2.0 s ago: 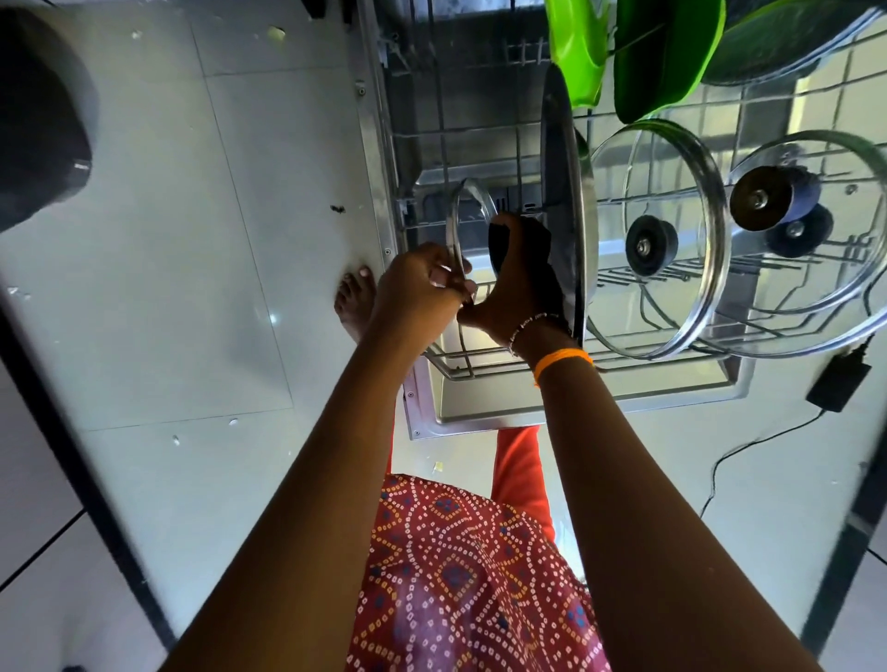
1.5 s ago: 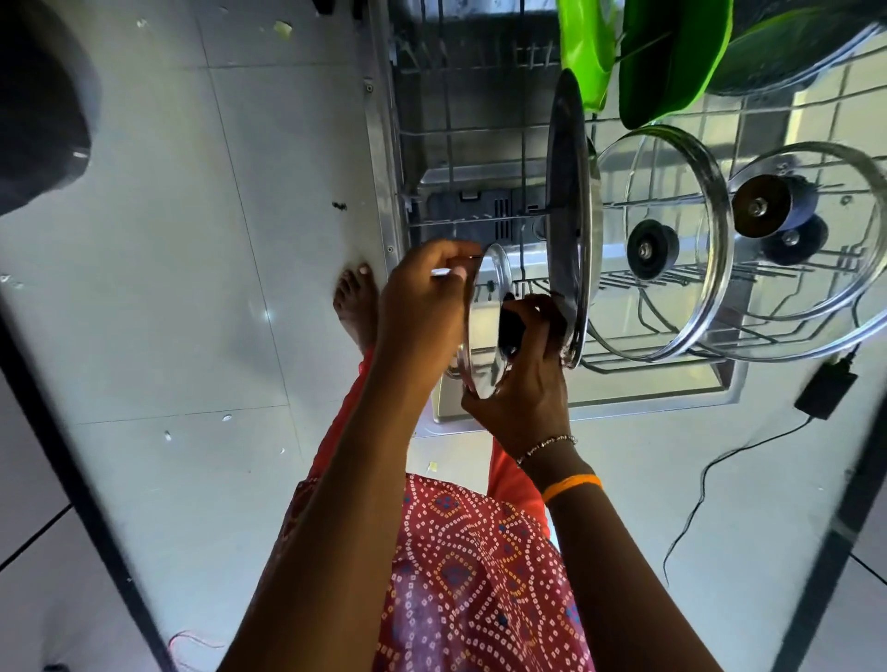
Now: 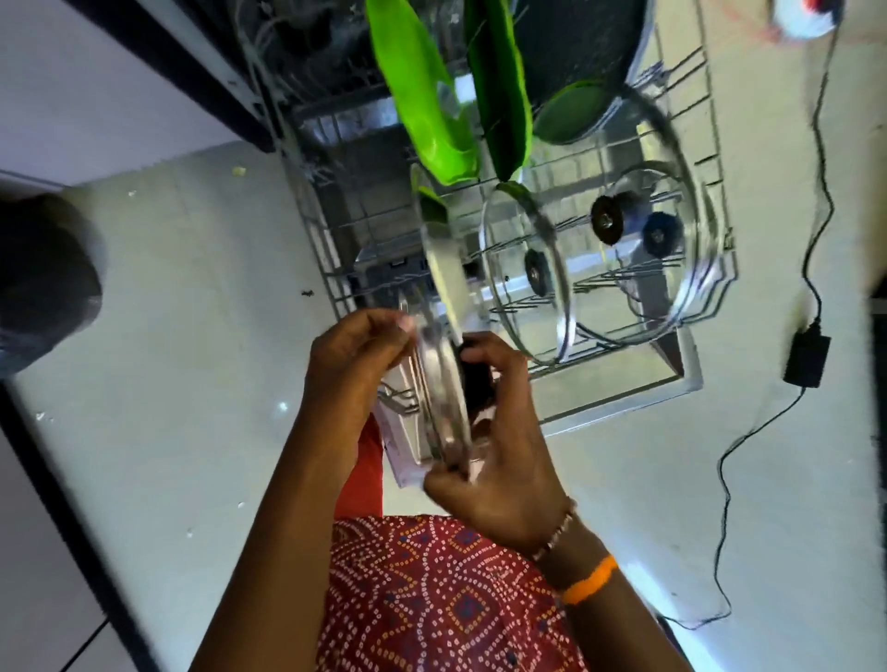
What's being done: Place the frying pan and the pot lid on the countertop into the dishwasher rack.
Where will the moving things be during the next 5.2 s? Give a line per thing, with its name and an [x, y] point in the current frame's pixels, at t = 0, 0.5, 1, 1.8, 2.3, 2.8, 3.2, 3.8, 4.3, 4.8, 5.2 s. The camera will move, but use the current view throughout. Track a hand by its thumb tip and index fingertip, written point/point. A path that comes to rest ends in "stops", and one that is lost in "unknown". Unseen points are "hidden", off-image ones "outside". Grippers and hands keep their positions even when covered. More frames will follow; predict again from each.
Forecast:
small glass pot lid with black knob: [443, 385] outside [795, 216] [749, 202] [695, 224] [697, 225] [693, 224] [715, 227] [737, 230] [733, 226] [781, 217]
left hand: [411, 320]/[420, 324] [648, 307]/[684, 304] [808, 285]/[850, 283] [752, 281]/[786, 278] [735, 276]/[738, 266] [732, 288]/[736, 280] [728, 297]/[736, 290] [741, 285]/[730, 259] [730, 286]/[713, 269] [716, 257]/[727, 213] [722, 279]/[740, 248]
right hand: [429, 462]/[454, 348] outside [798, 247]/[804, 198] [745, 226]/[752, 181] [718, 250]/[714, 232] [708, 261]/[702, 216] [712, 245]/[700, 200] [730, 213]/[739, 207] [755, 222]/[759, 200] [752, 219]/[752, 199] [799, 218]/[806, 192]

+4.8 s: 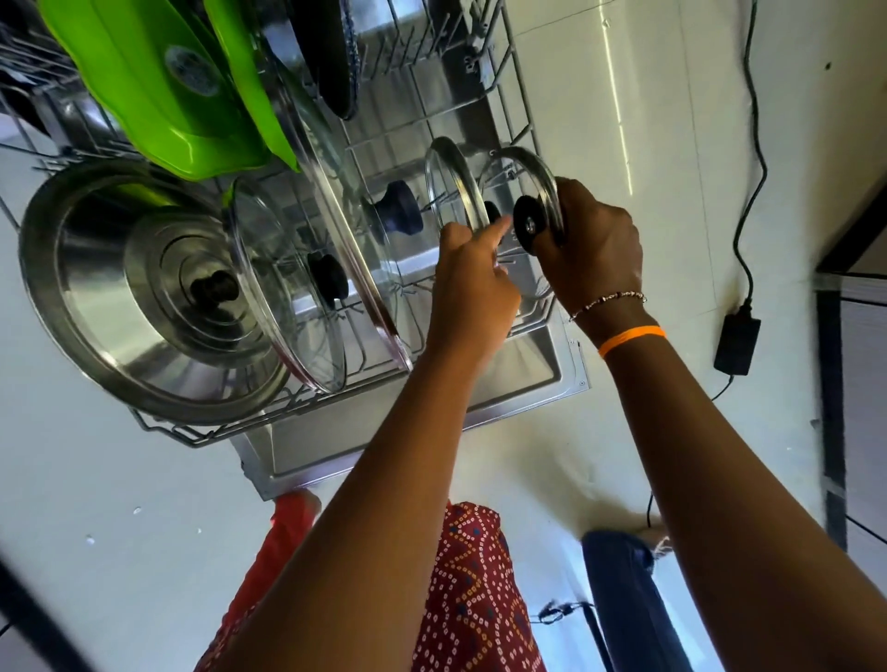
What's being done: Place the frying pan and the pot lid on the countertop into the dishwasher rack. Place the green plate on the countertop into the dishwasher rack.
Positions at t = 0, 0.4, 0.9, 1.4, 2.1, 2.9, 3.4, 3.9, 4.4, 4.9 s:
small glass pot lid with black knob: [523, 222] [552, 213] [524, 201] [518, 218] [500, 230] [497, 238] [497, 238] [497, 238] [497, 238] hidden
medium glass pot lid with steel rim: [459, 215] [465, 234] [455, 228] [444, 221] [444, 218] [457, 220] [467, 233] [467, 233] [467, 233] hidden
left hand: [491, 264]/[507, 207] [496, 293]/[511, 253] [491, 268]/[492, 224] [464, 272]/[474, 226] [465, 267]/[478, 230] [470, 296]/[489, 230] [471, 333]/[476, 279] [222, 467]/[228, 445] unknown
right hand: [539, 213]/[547, 185] [570, 215]/[585, 179] [558, 214]/[557, 162] [553, 226]/[551, 188] [522, 218]/[531, 201] [555, 177]/[541, 197] [554, 279]/[536, 259] [319, 447]/[286, 447] unknown

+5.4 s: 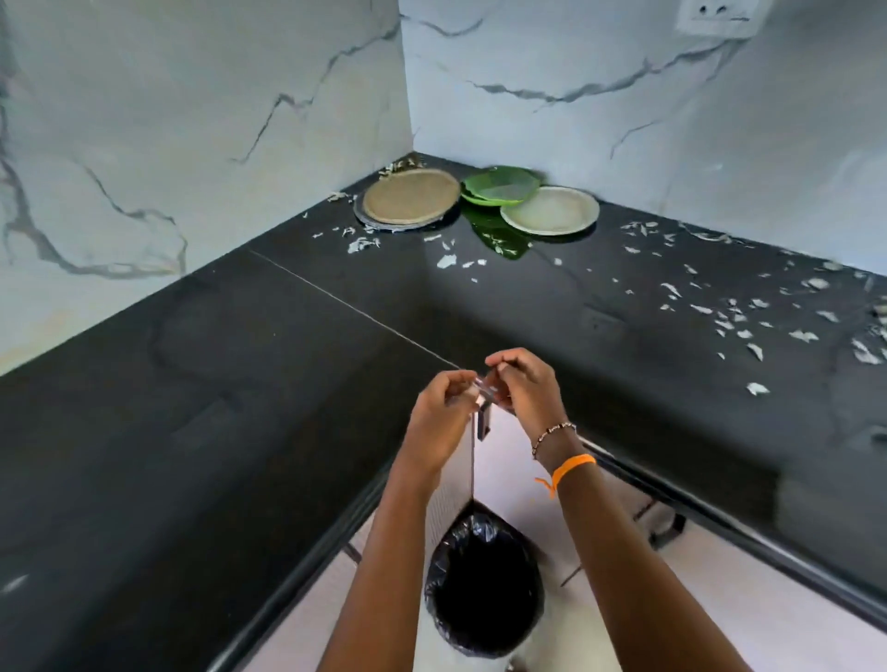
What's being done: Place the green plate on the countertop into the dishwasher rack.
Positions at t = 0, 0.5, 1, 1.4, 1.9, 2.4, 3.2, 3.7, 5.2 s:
green leaf-shaped plate: [502, 183] [502, 183] [501, 183] [469, 190] [447, 207] [459, 201] [672, 414] outside outside
round green plate: [482, 194] [482, 194] [482, 194] [482, 194] [505, 188] [561, 198] [859, 507] outside outside
left hand: [472, 388]/[481, 375] [428, 255]/[431, 251] [433, 221]/[442, 220] [461, 194]/[455, 198] [431, 204]/[440, 191] [438, 185]/[444, 178] [641, 412]/[668, 415] outside outside
right hand: [506, 370]/[487, 367] [480, 277]/[465, 272] [515, 194]/[507, 205] [492, 221]/[489, 211] [524, 188]/[522, 197] [580, 218]/[578, 215] [881, 615]/outside outside outside

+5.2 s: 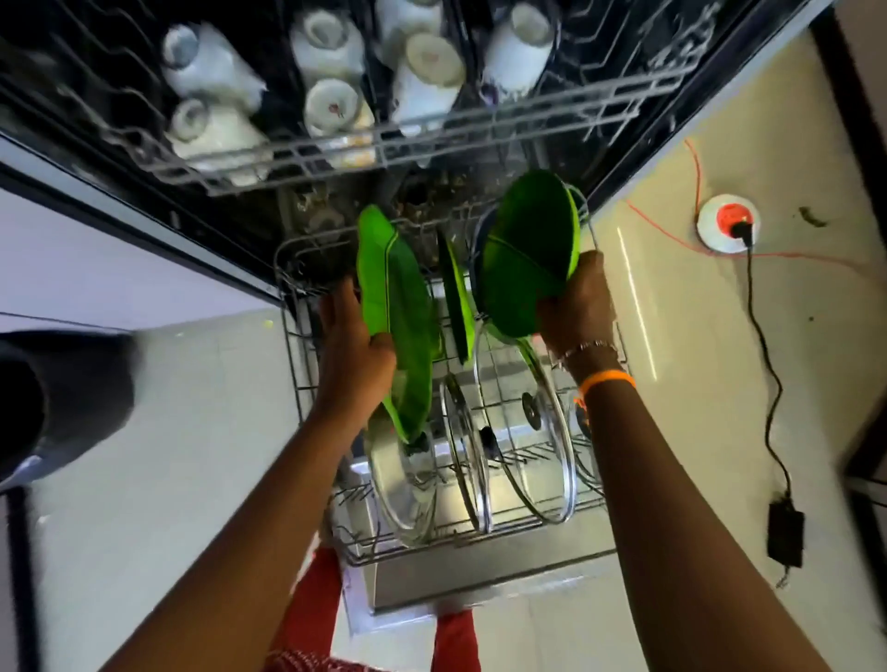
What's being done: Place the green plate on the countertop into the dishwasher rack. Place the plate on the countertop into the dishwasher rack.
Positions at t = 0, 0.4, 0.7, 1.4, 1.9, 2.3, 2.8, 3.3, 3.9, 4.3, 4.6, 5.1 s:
green leaf-shaped plate: [396, 321] [411, 317] [417, 318] [401, 326] [353, 328] [356, 282] [331, 304] [337, 317] [310, 320] [310, 320] [310, 320] hidden
round green plate: [529, 255] [508, 249] [497, 262] [474, 276] [475, 274] [475, 274] [475, 274] [475, 274] [475, 274] [475, 274] [475, 274] hidden
left hand: [372, 342]/[356, 278] [393, 325]/[376, 270] [402, 325]/[379, 271] [387, 333]/[372, 282] [325, 348]/[312, 315] [294, 345]/[308, 336] [280, 377]/[293, 366] [278, 383]/[294, 369] [89, 408]/[101, 382] outside unknown
right hand: [556, 295]/[573, 272] [532, 267]/[544, 239] [511, 271]/[529, 249] [478, 288]/[489, 275] [388, 305]/[401, 308] [351, 296]/[372, 272] [338, 325]/[349, 288] [324, 356]/[353, 308] [153, 372]/[141, 364] outside unknown

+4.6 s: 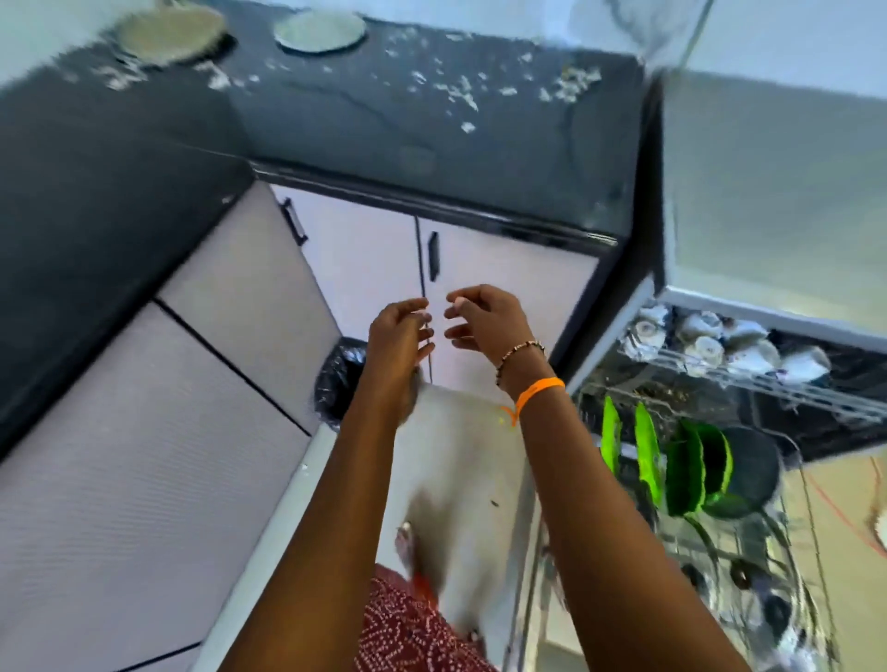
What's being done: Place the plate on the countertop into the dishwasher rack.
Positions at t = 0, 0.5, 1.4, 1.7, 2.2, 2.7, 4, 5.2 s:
round cream plate: [320, 31] [320, 31] [320, 31] [320, 31] [311, 20] [219, 10] [118, 37] [275, 80]
brown speckled plate: [172, 33] [172, 33] [172, 33] [172, 33] [172, 33] [172, 33] [214, 51] [387, 114]
left hand: [421, 315]/[431, 299] [218, 147]/[237, 142] outside/[208, 0] outside/[196, 2] [200, 2]/[194, 13] [182, 2]/[190, 15] [69, 23]/[72, 35] [233, 33]/[222, 25]
right hand: [460, 305]/[446, 302] [266, 154]/[259, 165] [291, 53]/[297, 49] [305, 38]/[302, 34] [315, 29]/[310, 27] [257, 34]/[253, 26] [245, 48]/[248, 39] [432, 126]/[420, 126]

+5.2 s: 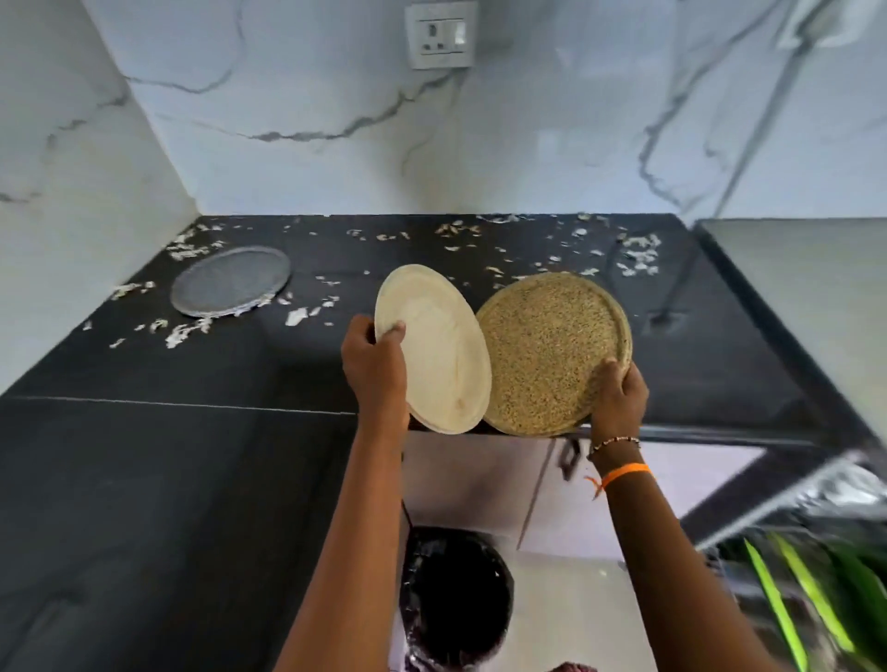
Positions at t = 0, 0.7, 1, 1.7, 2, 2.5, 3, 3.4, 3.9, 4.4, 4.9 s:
round cream plate: [432, 349] outside outside outside outside outside outside outside outside outside hidden
brown speckled plate: [550, 353] outside outside outside outside outside outside stops
left hand: [398, 321]/[396, 322] outside outside outside outside outside outside outside outside outside outside
right hand: [609, 361]/[597, 364] outside outside outside outside outside outside outside outside outside outside

